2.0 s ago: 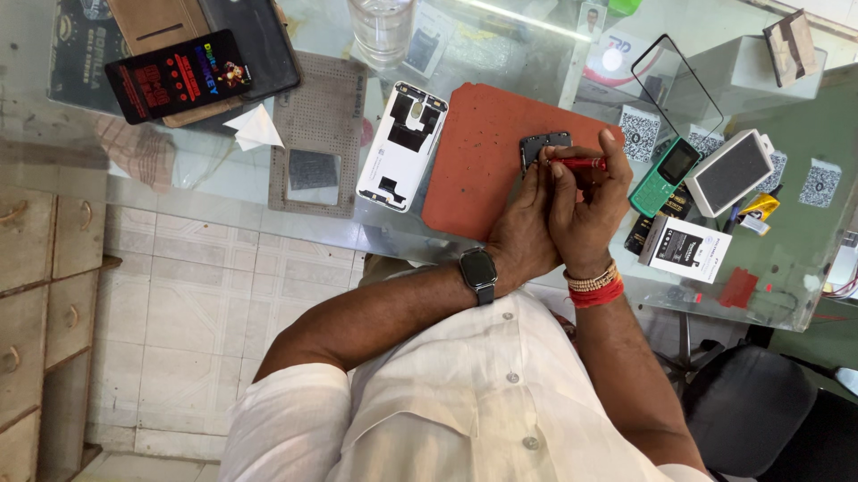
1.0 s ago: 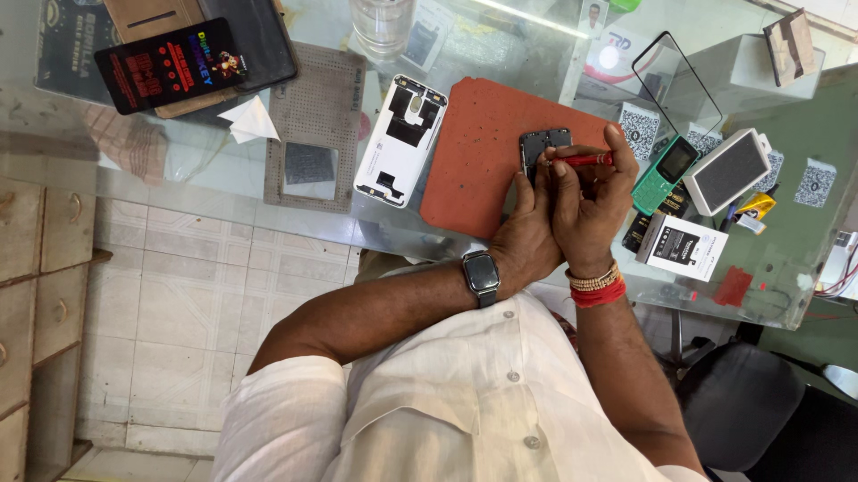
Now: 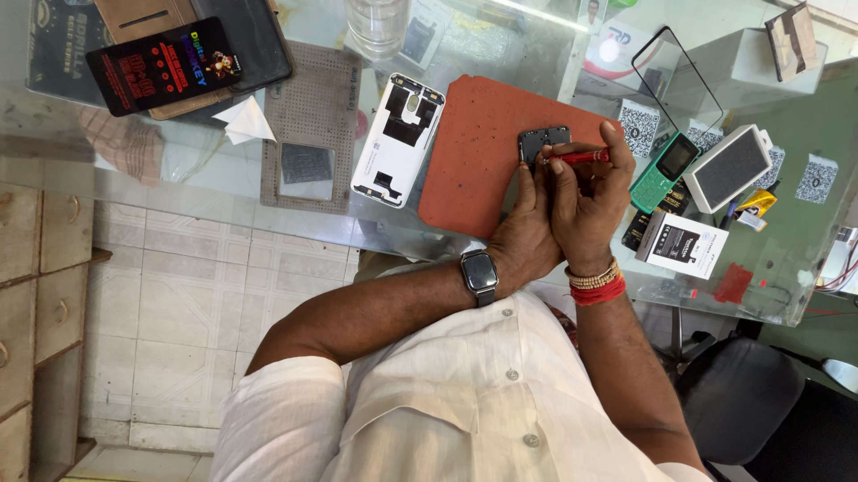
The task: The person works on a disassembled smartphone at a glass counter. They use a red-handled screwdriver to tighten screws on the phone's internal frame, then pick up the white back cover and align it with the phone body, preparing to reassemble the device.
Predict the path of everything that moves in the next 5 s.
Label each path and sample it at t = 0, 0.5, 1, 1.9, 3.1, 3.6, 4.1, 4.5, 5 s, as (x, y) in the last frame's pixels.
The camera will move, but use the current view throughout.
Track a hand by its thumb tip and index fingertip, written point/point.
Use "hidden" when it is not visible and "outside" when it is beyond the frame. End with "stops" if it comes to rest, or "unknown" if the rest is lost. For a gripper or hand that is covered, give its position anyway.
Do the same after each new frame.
red-handled screwdriver: (579, 157) (582, 156) (583, 158) (575, 157) (560, 157) (558, 160) (558, 156) (557, 156) (529, 149)
left hand: (564, 228)/(574, 177) (564, 223)/(571, 177) (565, 228)/(573, 181) (565, 226)/(571, 182) (580, 232)/(576, 176) (575, 231)/(574, 183) (578, 246)/(566, 180) stops
right hand: (557, 161)/(606, 123) (563, 163)/(609, 125) (561, 163)/(606, 127) (558, 163)/(600, 126) (563, 160)/(579, 119) (540, 160)/(571, 124) (563, 158)/(575, 125) (542, 162)/(579, 122) (515, 156)/(542, 117)

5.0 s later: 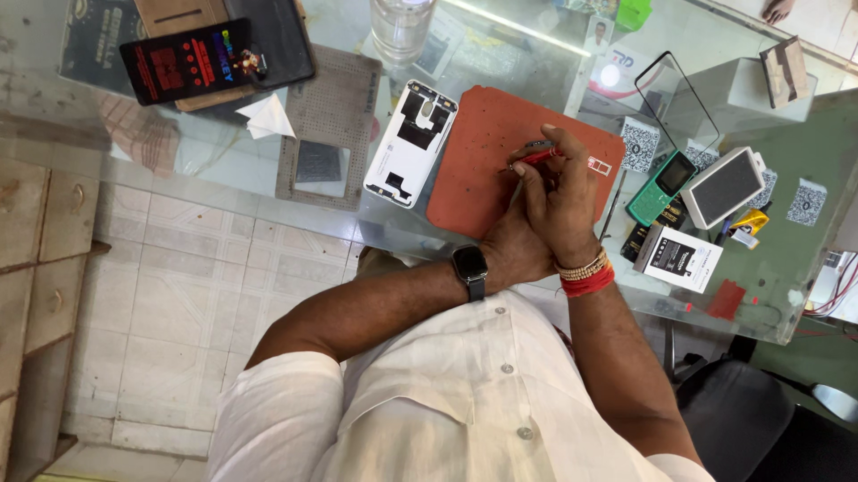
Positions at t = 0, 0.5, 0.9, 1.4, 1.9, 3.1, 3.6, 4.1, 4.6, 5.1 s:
red-handled screwdriver: (535, 158) (530, 159) (529, 161) (525, 149) (486, 180) (573, 156) (624, 160) (614, 161) (605, 153) (598, 154)
black disassembled smartphone: (538, 167) (540, 169) (540, 171) (546, 174) (553, 178) (554, 186) (558, 191) stops
left hand: (577, 248)/(576, 197) (576, 249)/(582, 200) (576, 250)/(576, 201) (579, 255)/(584, 198) (568, 250)/(573, 201) (558, 244)/(556, 177) (567, 250)/(566, 181) (571, 248)/(569, 180) (570, 248)/(568, 180) (561, 251)/(564, 185)
right hand: (521, 165)/(548, 128) (518, 165)/(544, 129) (520, 168)/(545, 131) (526, 168)/(529, 143) (504, 178)/(506, 178) (569, 160)/(564, 143) (607, 151)/(620, 145) (606, 163)/(656, 140) (590, 150)/(628, 124) (595, 144)/(618, 108)

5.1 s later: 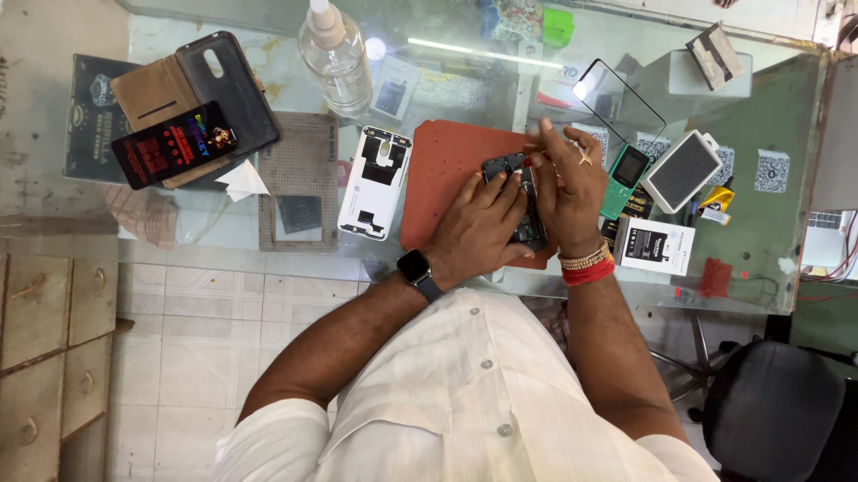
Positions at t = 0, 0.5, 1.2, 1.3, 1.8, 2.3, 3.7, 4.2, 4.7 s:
red-handled screwdriver: (534, 161) (548, 160) (538, 151) (538, 148) (471, 180) (429, 202) (527, 149) (587, 124) (568, 146)
left hand: (531, 255)/(521, 193) (520, 256)/(514, 210) (438, 237)/(428, 222) (440, 235)/(430, 220) (434, 228)/(427, 215) (431, 227)/(426, 214) (434, 222)/(429, 205) (508, 234)/(513, 187) (534, 231)/(529, 175)
right hand: (531, 153)/(539, 118) (546, 157)/(556, 117) (532, 148)/(541, 120) (527, 152)/(549, 106) (464, 187)/(487, 145) (428, 203)/(435, 189) (528, 146)/(527, 142) (574, 137)/(577, 126) (562, 147)/(606, 119)

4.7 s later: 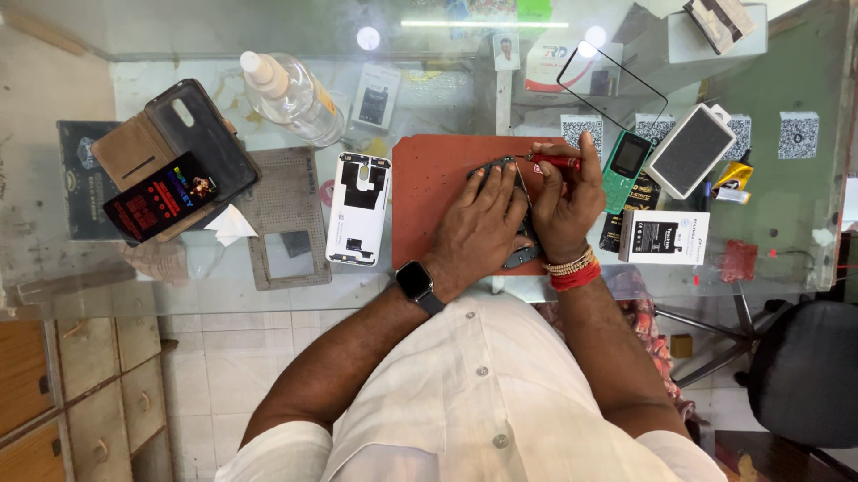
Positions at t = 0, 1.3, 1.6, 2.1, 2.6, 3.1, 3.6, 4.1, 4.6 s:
red-handled screwdriver: (551, 159) (525, 161) (523, 162) (517, 160) (529, 157) (533, 154) (520, 150) (473, 148) (463, 152)
left hand: (529, 246)/(517, 188) (534, 255)/(519, 184) (535, 259)/(514, 183) (533, 263)/(512, 186) (525, 271)/(510, 192) (493, 275)/(486, 200) (503, 249)/(483, 186) (495, 262)/(475, 202) (495, 268)/(477, 207)
right hand: (547, 159)/(588, 129) (532, 154)/(536, 125) (531, 151)/(535, 117) (529, 151)/(541, 113) (524, 148)/(527, 120) (522, 156)/(560, 113) (509, 158)/(543, 120) (465, 158)/(479, 123) (458, 159)/(468, 123)

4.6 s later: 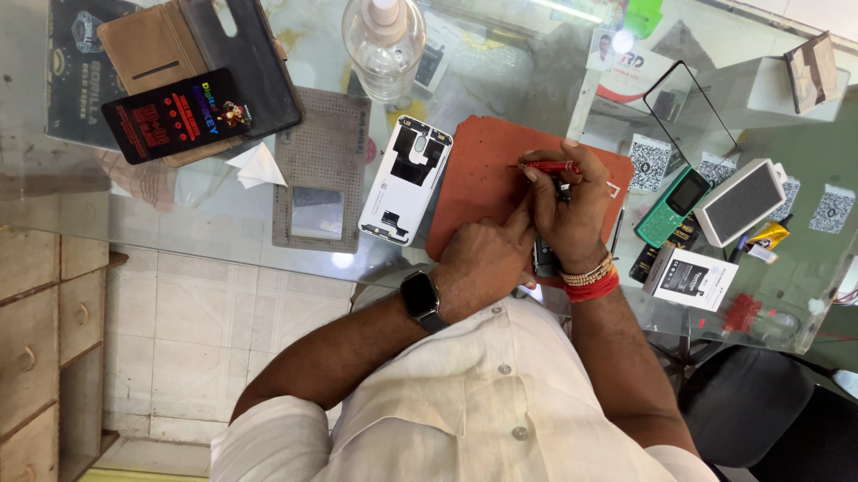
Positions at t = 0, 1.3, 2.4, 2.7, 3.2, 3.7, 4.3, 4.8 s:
red-handled screwdriver: (546, 166) (603, 183) (572, 184) (581, 184) (594, 201) (587, 198) (581, 194) (501, 207)
left hand: (532, 284)/(528, 219) (532, 295)/(541, 203) (533, 298)/(542, 205) (533, 301)/(542, 211) (528, 313)/(556, 251) (532, 318)/(555, 259) (538, 326)/(542, 263) (486, 322)/(491, 269)
right hand: (533, 170)/(566, 139) (581, 185)/(634, 165) (569, 182)/(596, 155) (572, 182)/(605, 149) (579, 193)/(604, 163) (576, 201)/(589, 184) (558, 199)/(609, 168) (499, 206)/(497, 199)

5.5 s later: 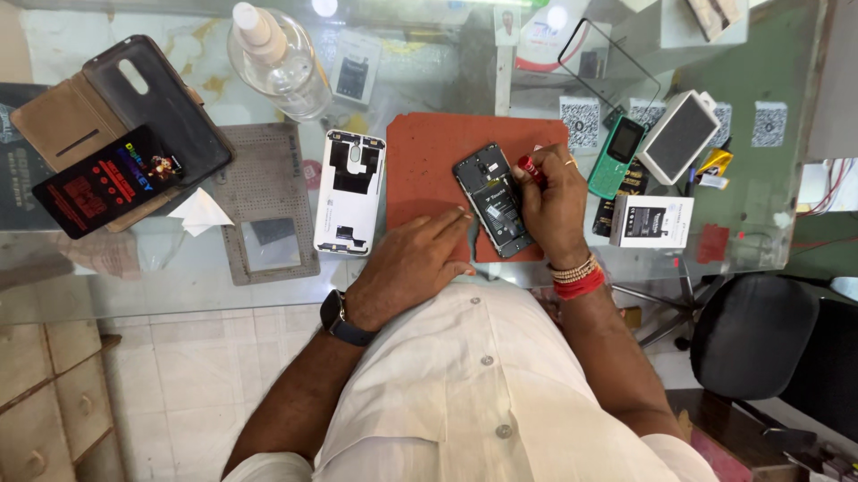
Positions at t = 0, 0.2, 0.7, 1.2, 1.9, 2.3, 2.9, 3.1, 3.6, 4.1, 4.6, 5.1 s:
red-handled screwdriver: (528, 169) (521, 171) (509, 177) (512, 179) (566, 184) (555, 183) (542, 178) (540, 175) (539, 174) (543, 164) (539, 177) (525, 168)
left hand: (471, 277)/(466, 215) (468, 275)/(463, 216) (467, 276)/(462, 216) (471, 277)/(467, 217) (510, 252)/(499, 215) (511, 252)/(497, 218) (510, 253)/(495, 218) (508, 252)/(494, 219) (486, 262)/(473, 225) (416, 277)/(399, 264) (414, 272)/(396, 257) (415, 279)/(395, 266)
right hand: (519, 169)/(530, 170) (517, 171)/(524, 167) (519, 178)/(516, 169) (516, 178)/(512, 169) (553, 185)/(606, 160) (545, 180)/(590, 158) (530, 180)/(565, 157) (537, 177)/(558, 147) (545, 170)/(564, 136) (533, 167)/(552, 129) (529, 167)/(542, 141) (514, 173)/(546, 126)

